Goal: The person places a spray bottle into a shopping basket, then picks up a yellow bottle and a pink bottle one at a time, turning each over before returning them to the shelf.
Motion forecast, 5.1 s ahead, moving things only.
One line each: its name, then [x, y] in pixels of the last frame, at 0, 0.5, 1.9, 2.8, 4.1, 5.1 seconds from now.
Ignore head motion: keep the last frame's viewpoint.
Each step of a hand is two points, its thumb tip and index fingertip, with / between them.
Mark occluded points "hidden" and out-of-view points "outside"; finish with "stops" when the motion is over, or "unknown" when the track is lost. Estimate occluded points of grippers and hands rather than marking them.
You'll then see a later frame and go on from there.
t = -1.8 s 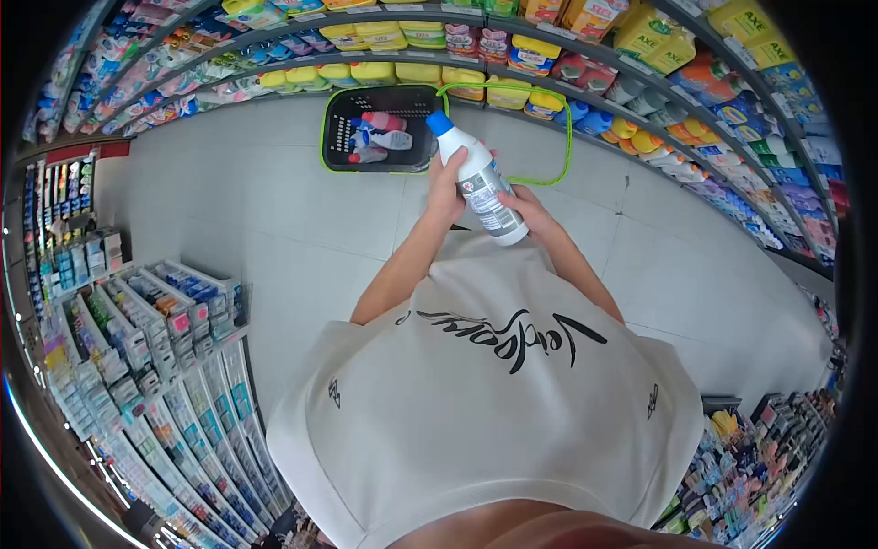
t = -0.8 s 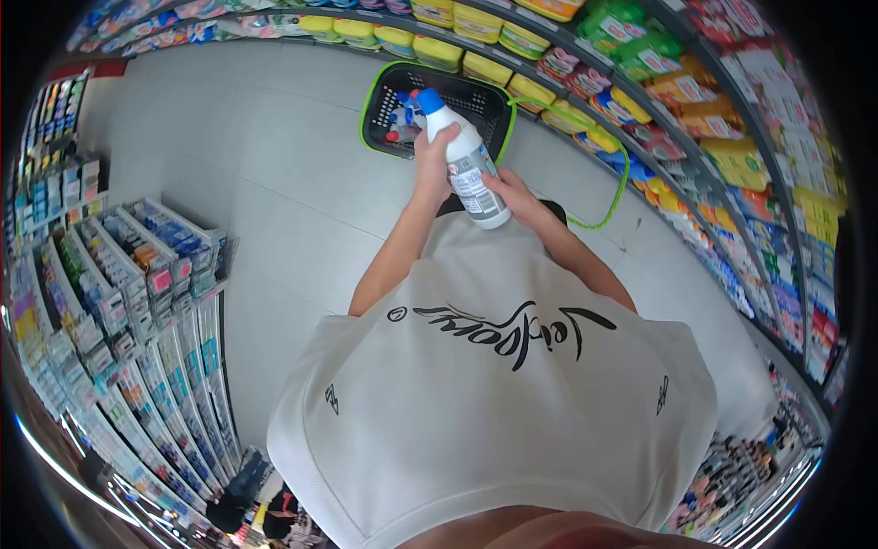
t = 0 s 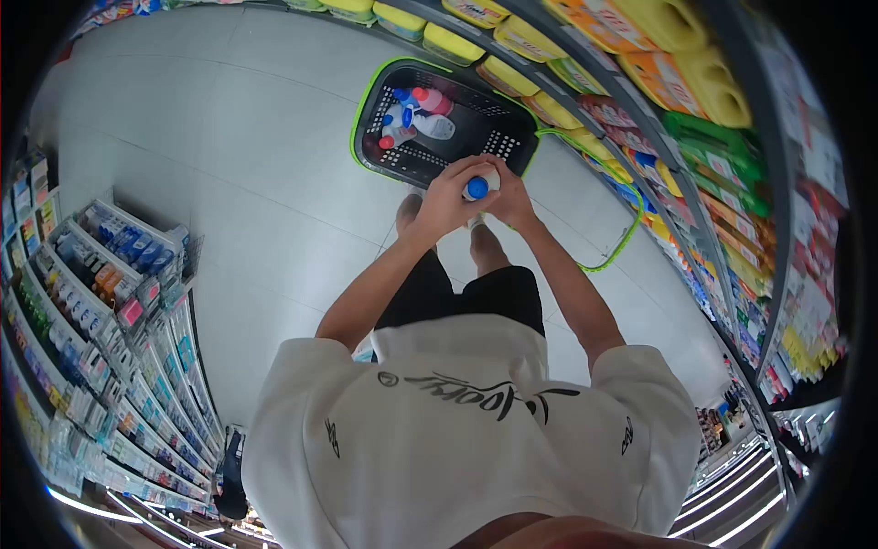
white bottle with blue cap: [479, 187] [428, 140] [423, 137] hidden hidden hidden
white spray bottle with blue trigger head: [432, 126] [432, 126] [433, 119] [449, 119] [725, 289] [728, 322]
left hand: [494, 197]/[490, 168] [436, 142]/[433, 128] [419, 123]/[403, 112] [451, 132]/[451, 122] [716, 350]/[727, 321] [711, 382]/[721, 357]
right hand: [471, 198]/[483, 160] [429, 148]/[431, 124] [452, 164]/[456, 146] [474, 180]/[481, 161] [681, 360]/[704, 326] [705, 380]/[712, 355]

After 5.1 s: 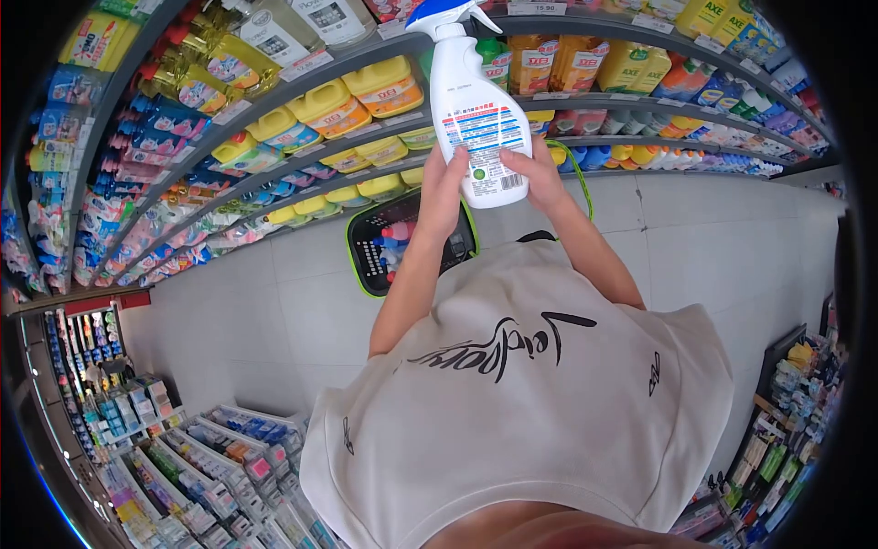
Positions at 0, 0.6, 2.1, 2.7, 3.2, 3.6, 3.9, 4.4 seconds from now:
white spray bottle with blue trigger head: [475, 113] [457, 134] [457, 146] [458, 141] [459, 135] [456, 135] [453, 138] [445, 131]
left hand: [462, 147]/[470, 129] [464, 146]/[454, 130] [467, 181]/[466, 143] [472, 173]/[470, 135] [465, 165]/[466, 134] [462, 164]/[463, 134] [459, 165]/[460, 135] [450, 145]/[458, 135]
right hand: [500, 152]/[483, 138] [480, 172]/[466, 158] [491, 192]/[470, 165] [488, 186]/[469, 164] [489, 181]/[471, 161] [485, 181]/[471, 165] [480, 182]/[471, 168] [463, 192]/[477, 115]

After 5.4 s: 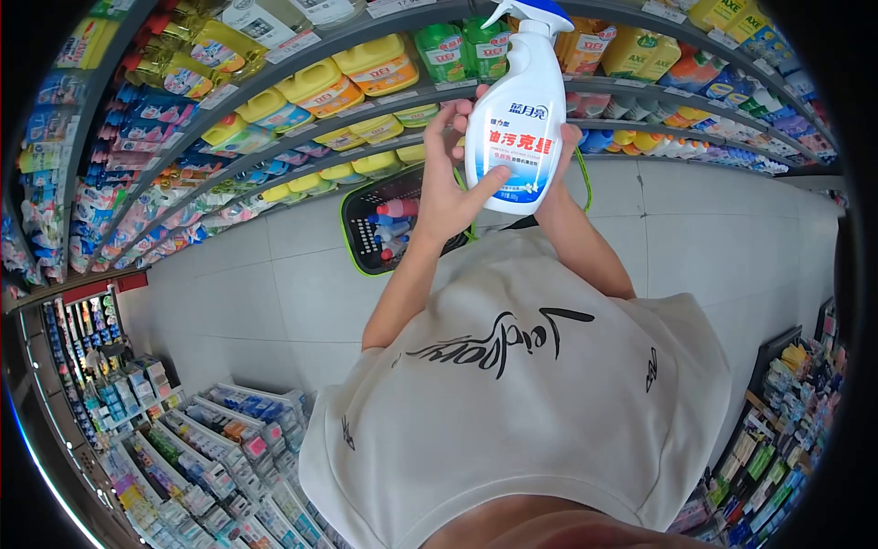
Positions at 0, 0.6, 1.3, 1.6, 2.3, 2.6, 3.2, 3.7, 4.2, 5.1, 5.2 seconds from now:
white spray bottle with blue trigger head: [519, 117] [521, 118] [523, 122] [523, 128] [523, 137] [523, 142] [511, 144] [503, 146] [527, 169] [546, 332] [561, 340]
left hand: [505, 169]/[453, 108] [512, 178]/[504, 137] [517, 181]/[508, 146] [520, 189]/[503, 151] [521, 199]/[502, 156] [521, 204]/[502, 161] [513, 207]/[493, 164] [507, 210]/[485, 168] [509, 236]/[494, 194] [508, 362]/[524, 328] [522, 370]/[539, 332]
right hand: [577, 117]/[476, 88] [590, 105]/[478, 84] [594, 107]/[471, 90] [592, 111]/[470, 98] [599, 119]/[468, 107] [598, 124]/[467, 110] [584, 122]/[458, 117] unknown

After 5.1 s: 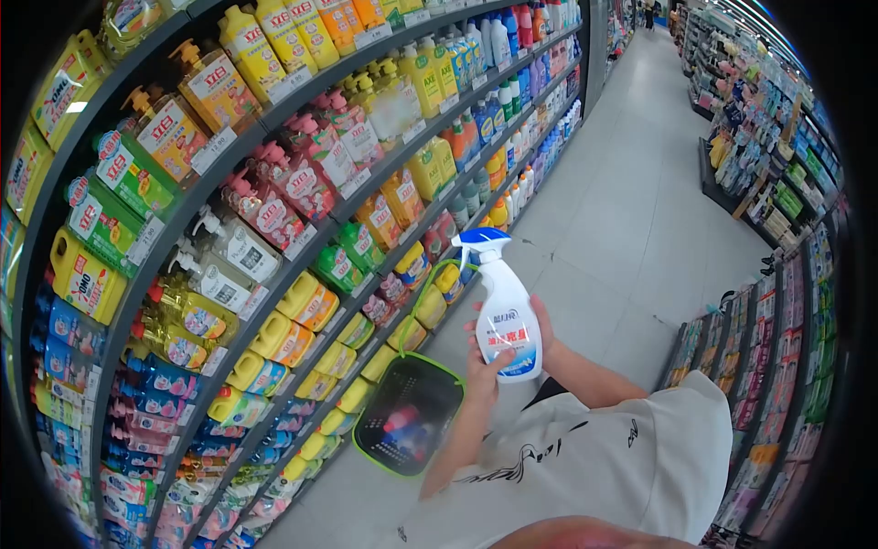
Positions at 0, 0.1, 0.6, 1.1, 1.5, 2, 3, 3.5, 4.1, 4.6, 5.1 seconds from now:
white spray bottle with blue trigger head: [503, 310] [513, 303] [618, 236] [635, 199] [592, 141] [564, 114] [571, 95] [594, 90] [576, 66] [560, 64] [565, 57]
left hand: [511, 351]/[501, 333] [522, 344]/[509, 323] [624, 269]/[610, 252] [637, 226]/[627, 216] [587, 156]/[584, 159] [554, 124]/[558, 129] [568, 105]/[565, 107] [599, 102]/[592, 102] [582, 74]/[575, 76] [569, 72]/[561, 74] [574, 66]/[567, 68]
right hand: [536, 292]/[479, 307] [546, 283]/[487, 297] [648, 223]/[595, 225] [661, 192]/[617, 186] [613, 130]/[573, 135] [582, 103]/[546, 111] [587, 86]/[557, 89] [608, 81]/[580, 86] [586, 59]/[563, 64] [567, 55]/[549, 61] [572, 49]/[557, 54]

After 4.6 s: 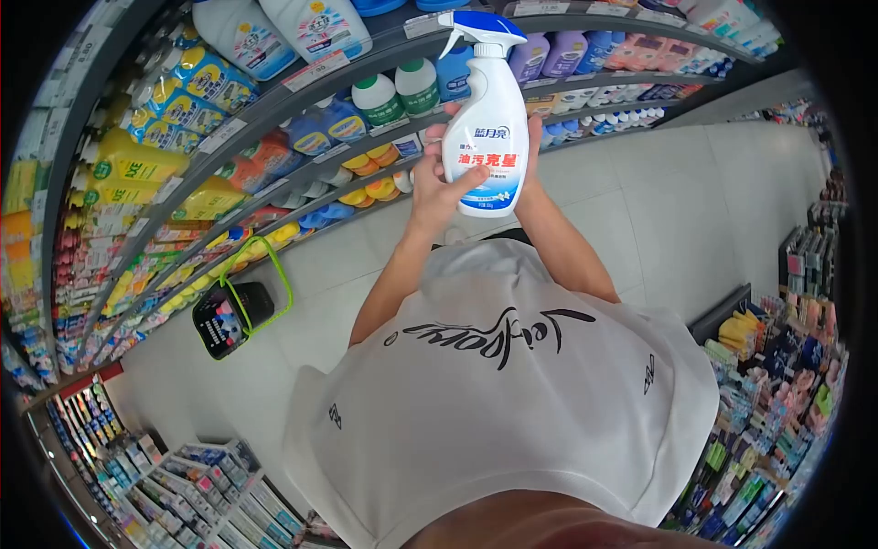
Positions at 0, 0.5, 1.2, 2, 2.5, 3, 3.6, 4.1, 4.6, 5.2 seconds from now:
white spray bottle with blue trigger head: [487, 126] [555, 107] [679, 129] [731, 136] [742, 97] [701, 80] [690, 137] [661, 96] [617, 28] outside
left hand: [482, 172]/[473, 151] [547, 150]/[534, 133] [662, 155]/[653, 140] [721, 152]/[716, 143] [739, 111]/[729, 100] [702, 107]/[691, 98] [685, 167]/[676, 151] [670, 129]/[639, 95] [633, 67]/[608, 40] outside
right hand: [549, 116]/[446, 108] [609, 102]/[524, 86] [715, 142]/[666, 104] [752, 151]/[725, 116] [763, 107]/[731, 76] [728, 78]/[687, 65] [720, 131]/[675, 120] [689, 91]/[638, 78] [639, 29]/[625, 23] outside

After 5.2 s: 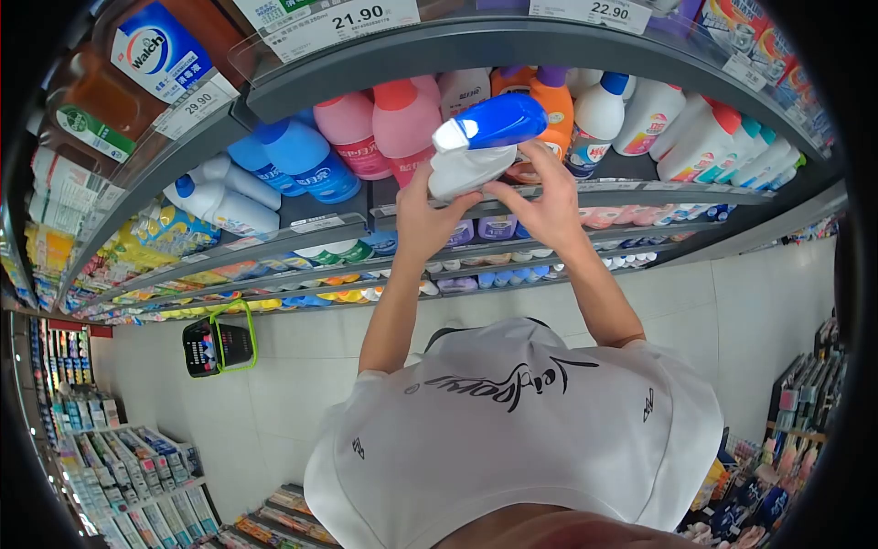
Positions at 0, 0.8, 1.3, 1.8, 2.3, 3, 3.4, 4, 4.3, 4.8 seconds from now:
white spray bottle with blue trigger head: [473, 161] [470, 149] [474, 151] [476, 146] [476, 129] [478, 126] [482, 124] [483, 121] [486, 116] [487, 110]
white bottle with blue cap: [597, 124] [601, 111] [600, 121] [626, 115] stops
left hand: [481, 195]/[452, 157] [484, 179]/[454, 151] [486, 180]/[459, 154] [489, 177]/[455, 147] [492, 150]/[460, 117] [497, 111]/[471, 86] [495, 102]/[475, 80] [491, 92]/[476, 77] [496, 84]/[476, 70] [493, 73]/[473, 51]
right hand: [493, 186]/[508, 136] [556, 125]/[577, 106] [580, 140]/[626, 109] [594, 130]/[640, 108] [533, 97]/[567, 75] [537, 100]/[566, 80] stops

